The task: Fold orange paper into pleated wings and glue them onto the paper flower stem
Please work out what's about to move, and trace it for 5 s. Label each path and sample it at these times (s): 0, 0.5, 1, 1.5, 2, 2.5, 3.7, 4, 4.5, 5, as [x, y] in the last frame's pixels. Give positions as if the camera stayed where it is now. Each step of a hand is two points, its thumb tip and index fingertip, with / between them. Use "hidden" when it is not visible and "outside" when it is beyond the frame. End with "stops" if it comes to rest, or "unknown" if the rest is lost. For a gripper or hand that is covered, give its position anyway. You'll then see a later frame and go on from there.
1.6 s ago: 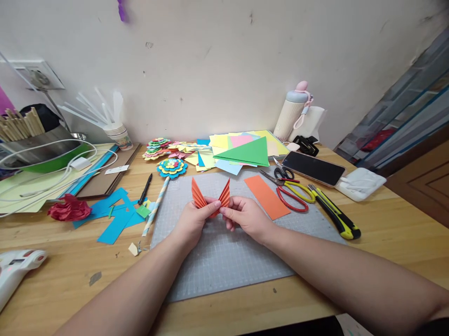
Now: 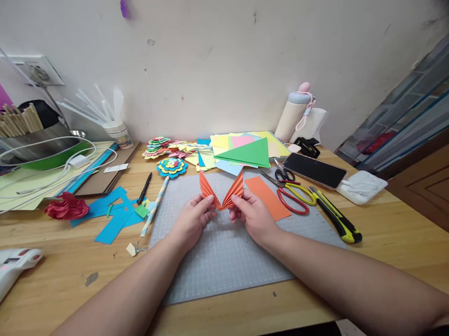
orange pleated paper wings: [222, 197] [229, 198] [231, 197] [228, 199] [229, 200] [223, 192] [236, 186] [230, 185] [224, 187] [224, 186]
blue paper flower on striped stem: [166, 182] [166, 182] [166, 182] [166, 182] [166, 182] [166, 182] [219, 191] [231, 182] [225, 180] [226, 179]
left hand: [216, 197]/[217, 197] [224, 205]/[221, 207] [227, 210]/[223, 212] [224, 204]/[221, 207] [224, 207]/[223, 208] [200, 189]/[198, 186] [241, 210]/[234, 213] [243, 211]/[240, 211] [236, 210]/[234, 221] [238, 211]/[233, 221]
right hand: [232, 196]/[230, 201] [223, 207]/[224, 209] [230, 200]/[231, 203] [226, 204]/[226, 205] [229, 201]/[228, 205] [226, 200]/[226, 203] [234, 194]/[234, 194] [234, 193]/[229, 193] [231, 197]/[224, 199] [230, 199]/[224, 198]

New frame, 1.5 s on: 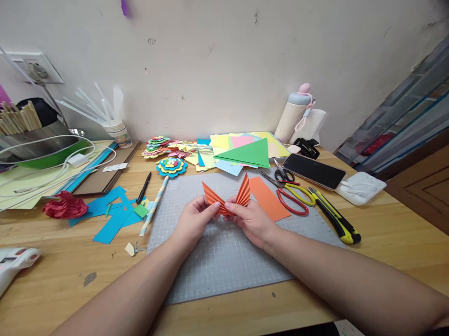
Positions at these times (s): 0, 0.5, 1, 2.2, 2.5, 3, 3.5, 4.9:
orange pleated paper wings: [227, 199] [229, 200] [222, 192] [235, 186] [229, 185] [224, 187] [224, 186] [230, 184]
blue paper flower on striped stem: [165, 182] [165, 182] [165, 182] [219, 191] [231, 182] [225, 180] [226, 179] [229, 178]
left hand: [224, 204]/[221, 207] [224, 207]/[223, 208] [200, 188]/[198, 186] [240, 210]/[234, 213] [243, 211]/[240, 211] [236, 210]/[234, 222] [237, 211]/[232, 221] [241, 213]/[234, 223]
right hand: [226, 204]/[226, 205] [229, 201]/[228, 205] [226, 200]/[226, 203] [234, 194]/[234, 194] [234, 193]/[229, 193] [231, 197]/[224, 199] [230, 199]/[224, 198] [237, 191]/[229, 192]

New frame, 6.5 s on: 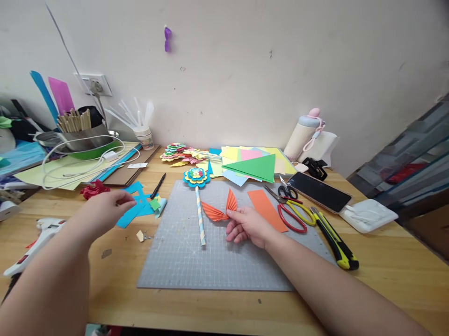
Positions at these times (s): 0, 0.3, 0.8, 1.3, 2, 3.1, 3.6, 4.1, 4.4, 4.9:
orange pleated paper wings: [222, 211] [222, 221] [215, 216] [218, 215] [217, 212] [223, 213] stops
white hot glue gun: [39, 239] [39, 239] [39, 239] [39, 239] [39, 239] [39, 239] [81, 227] [117, 218] [198, 218] [201, 218]
left hand: [136, 202]/[131, 207] [138, 212]/[136, 213] [146, 197]/[149, 197] [157, 197]/[151, 191] [160, 202]/[161, 201] [213, 242]/[213, 245] unknown
right hand: [226, 211]/[227, 219] [224, 221]/[241, 235] [221, 227]/[224, 226] [223, 224]/[223, 221] [224, 222]/[224, 219] [211, 246]/[216, 252] [240, 195]/[241, 202] stops

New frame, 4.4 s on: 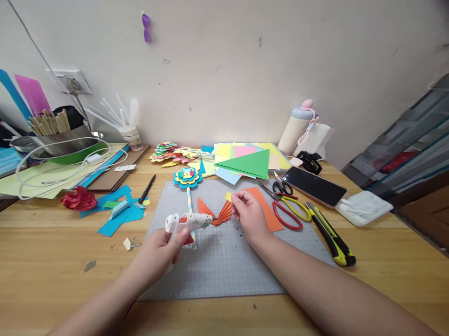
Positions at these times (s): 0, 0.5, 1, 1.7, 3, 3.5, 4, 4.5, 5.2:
small yellow paper square: [229, 197] [226, 196] [227, 196] [226, 197] [226, 197] [220, 203] [218, 217] [216, 220] [215, 220]
white hot glue gun: [187, 224] [191, 223] [191, 222] [192, 223] [194, 218] [128, 225] [50, 233] stops
left hand: [190, 228]/[188, 248] [193, 226]/[188, 243] [193, 226]/[187, 244] [192, 229]/[190, 238] [192, 226]/[183, 242] unknown
right hand: [232, 195]/[234, 202] [230, 194]/[231, 201] [230, 194]/[231, 201] [230, 194]/[231, 201] [229, 195]/[230, 201] [225, 200]/[225, 208] [223, 212]/[227, 221] [222, 215]/[224, 223] [227, 208]/[220, 208]

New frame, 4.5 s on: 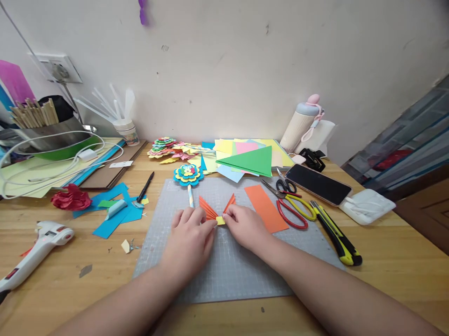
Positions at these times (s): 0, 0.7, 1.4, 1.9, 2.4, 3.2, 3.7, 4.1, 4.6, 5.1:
left hand: [213, 227]/[218, 226] [215, 231]/[223, 222] [216, 230]/[223, 224] [203, 218]/[209, 214] [207, 221]/[216, 213] stops
right hand: [226, 214]/[229, 222] [232, 207]/[224, 207] [228, 212]/[221, 217] [222, 223]/[217, 222] [219, 240]/[215, 221] [225, 253]/[213, 236] [224, 250]/[214, 231] [225, 250]/[213, 228] [226, 247]/[216, 227] [231, 227]/[218, 219]

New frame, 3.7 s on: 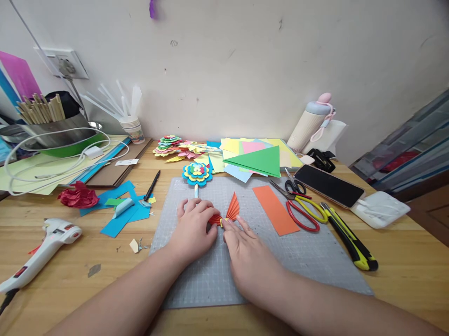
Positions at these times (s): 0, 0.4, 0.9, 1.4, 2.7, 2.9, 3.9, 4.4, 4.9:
orange pleated paper wings: [224, 214] [224, 213] [225, 214] [225, 213] [228, 211] [227, 212] [226, 213] [235, 219] [231, 240]
small yellow paper square: [222, 222] [223, 222] [225, 221] [227, 223] [227, 222] [225, 223] [221, 221] [230, 218] [228, 219]
left hand: [213, 223]/[222, 217] [214, 222]/[222, 216] [215, 222]/[223, 217] [215, 223]/[222, 214] [230, 221]/[228, 218] [228, 219]/[230, 222] [227, 219]/[229, 228] [231, 232]/[223, 207] [226, 229]/[225, 213]
right hand: [235, 251]/[223, 232] [237, 251]/[223, 229] [237, 248]/[225, 228] [243, 228]/[229, 219] [233, 216]/[230, 221] [232, 218]/[229, 225] [232, 220]/[229, 227] [238, 222]/[234, 219] [245, 240]/[238, 234]

